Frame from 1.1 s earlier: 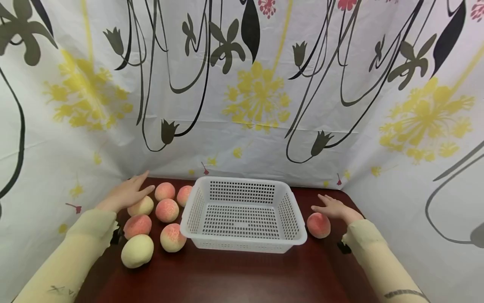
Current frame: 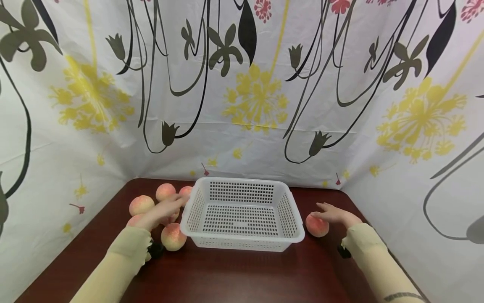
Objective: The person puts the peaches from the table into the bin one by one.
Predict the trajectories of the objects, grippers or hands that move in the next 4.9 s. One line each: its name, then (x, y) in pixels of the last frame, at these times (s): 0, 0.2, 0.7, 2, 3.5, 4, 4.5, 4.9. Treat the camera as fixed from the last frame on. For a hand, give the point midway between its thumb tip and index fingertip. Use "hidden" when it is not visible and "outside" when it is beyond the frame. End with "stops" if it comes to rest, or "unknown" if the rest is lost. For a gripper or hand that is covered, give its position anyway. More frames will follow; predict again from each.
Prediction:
pink-red peach: (317, 224) (317, 224) (317, 224) (316, 223) (266, 190) (249, 191) (238, 194) (230, 197)
left hand: (192, 197) (197, 201) (201, 204) (199, 206) stops
right hand: (319, 210) (319, 211) (316, 215) (315, 221) (265, 186) (247, 187) (237, 191) (229, 195)

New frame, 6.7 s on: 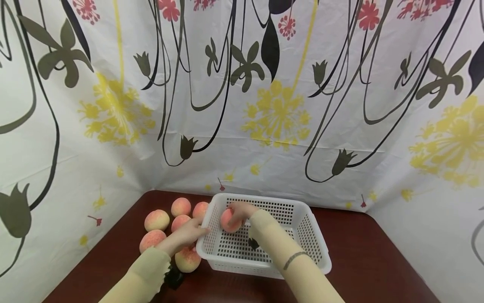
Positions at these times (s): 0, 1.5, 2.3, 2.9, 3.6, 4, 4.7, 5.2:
left hand: (216, 224) (215, 225) (216, 225) (216, 225) (217, 226) (215, 231) (174, 200) (172, 208)
right hand: (232, 219) (235, 208) (306, 205) (325, 222) (320, 227) stops

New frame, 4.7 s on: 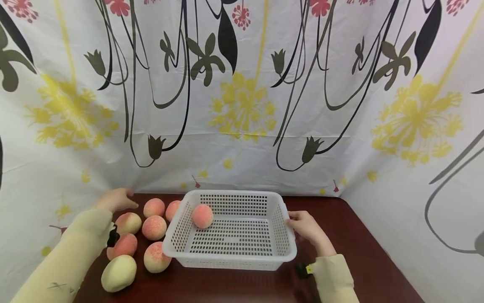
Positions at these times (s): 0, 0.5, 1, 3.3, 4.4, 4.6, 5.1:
yellow peach with pink blush: (128, 224) (128, 224) (130, 223) (123, 191) (202, 190) (217, 191) (251, 193)
left hand: (139, 201) (139, 210) (139, 214) (136, 180) (213, 189) (229, 190) (260, 194)

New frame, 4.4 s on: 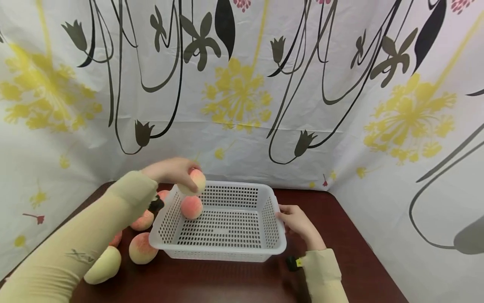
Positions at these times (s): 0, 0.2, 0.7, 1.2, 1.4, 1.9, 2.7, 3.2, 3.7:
yellow peach with pink blush: (192, 182) (208, 183) (243, 187) (251, 198) (252, 201) (257, 208) stops
left hand: (204, 182) (220, 183) (252, 188) (260, 200) (261, 203) (264, 210) (264, 213) (263, 213) (263, 208)

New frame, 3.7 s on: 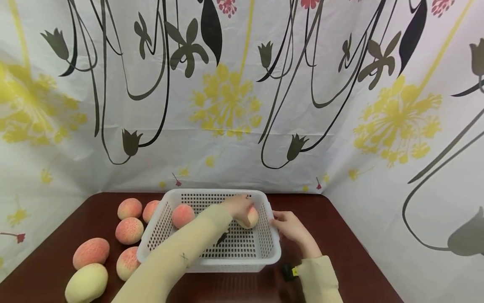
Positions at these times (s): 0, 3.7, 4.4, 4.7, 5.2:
pink peach: (129, 210) (126, 201) (115, 178) (111, 174) (107, 171)
left hand: (256, 214) (137, 195) (129, 169) (126, 165) (121, 170)

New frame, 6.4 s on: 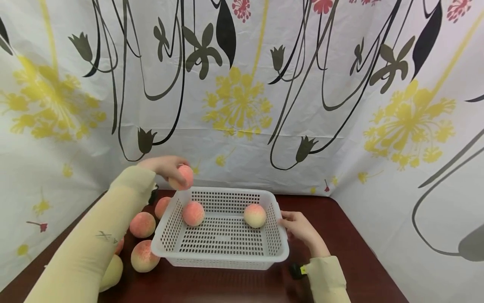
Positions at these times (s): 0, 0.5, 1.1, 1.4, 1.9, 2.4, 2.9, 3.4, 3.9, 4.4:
pink peach: (181, 177) (209, 192) (225, 200) (229, 204) (232, 206) (232, 208) (233, 212) stops
left hand: (193, 176) (220, 190) (236, 199) (239, 205) (241, 207) (242, 209) stops

